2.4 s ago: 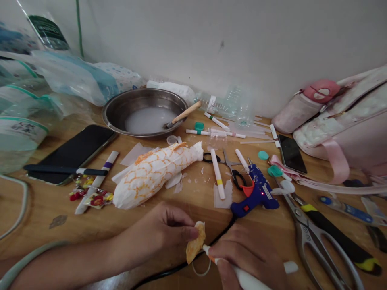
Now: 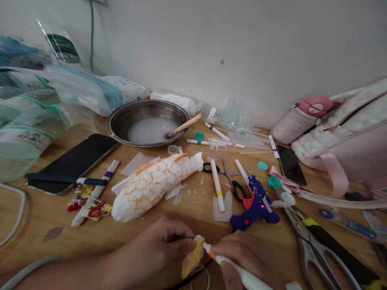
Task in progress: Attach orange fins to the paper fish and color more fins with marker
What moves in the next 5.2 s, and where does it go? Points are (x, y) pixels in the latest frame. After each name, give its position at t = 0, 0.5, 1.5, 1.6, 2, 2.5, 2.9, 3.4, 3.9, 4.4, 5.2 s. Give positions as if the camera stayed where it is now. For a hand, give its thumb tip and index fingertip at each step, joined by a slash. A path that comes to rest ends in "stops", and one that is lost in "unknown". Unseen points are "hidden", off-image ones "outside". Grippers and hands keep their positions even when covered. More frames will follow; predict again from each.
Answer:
small orange and white paper fin: (193, 257) (193, 258) (197, 249) (197, 252) (199, 261) (206, 241) (206, 237) (206, 236) (199, 238) (197, 243) (195, 252)
white marker with orange band: (241, 272) (242, 275) (228, 259) (228, 259) (236, 258) (243, 258) (249, 258) (244, 249) (232, 253) (223, 249) (240, 278)
left hand: (203, 243)/(191, 259) (201, 244)/(191, 257) (200, 248)/(195, 264) (200, 250)/(195, 267) (206, 254)/(202, 272) (210, 255)/(200, 262) (201, 245)/(191, 255) (203, 248)/(193, 248) (200, 235)/(185, 238) (201, 229)/(188, 246) (193, 236)/(181, 250)
right hand: (222, 256)/(214, 255) (223, 259)/(215, 256) (207, 244)/(209, 242) (206, 244)/(209, 242) (205, 250)/(214, 244) unknown

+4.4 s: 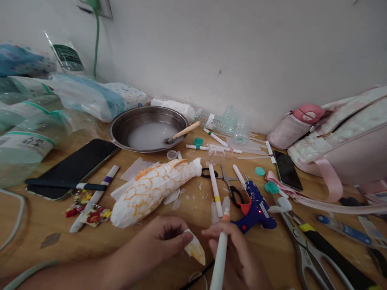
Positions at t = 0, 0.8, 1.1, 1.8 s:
small orange and white paper fin: (195, 248) (192, 258) stops
white marker with orange band: (221, 254) (236, 283) (229, 287) (238, 277)
left hand: (199, 234)/(187, 251) (191, 241)/(179, 256) (189, 243)/(177, 257) (190, 243)/(176, 255)
right hand: (212, 245)/(209, 234) (210, 265)/(202, 260) (207, 269)/(200, 263) (210, 266)/(204, 261)

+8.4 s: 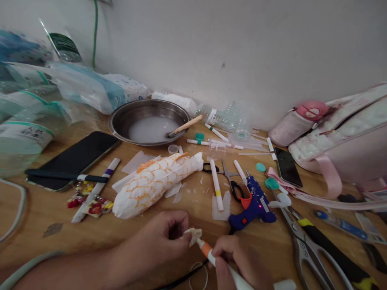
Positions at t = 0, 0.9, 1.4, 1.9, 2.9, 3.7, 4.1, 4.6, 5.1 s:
white marker with orange band: hidden hidden (244, 272) (245, 271) (245, 270) (236, 274) (232, 276) stops
left hand: (193, 236)/(179, 240) (193, 236)/(179, 240) (194, 237)/(179, 242) (196, 237)/(181, 242) (199, 236)/(182, 245) stops

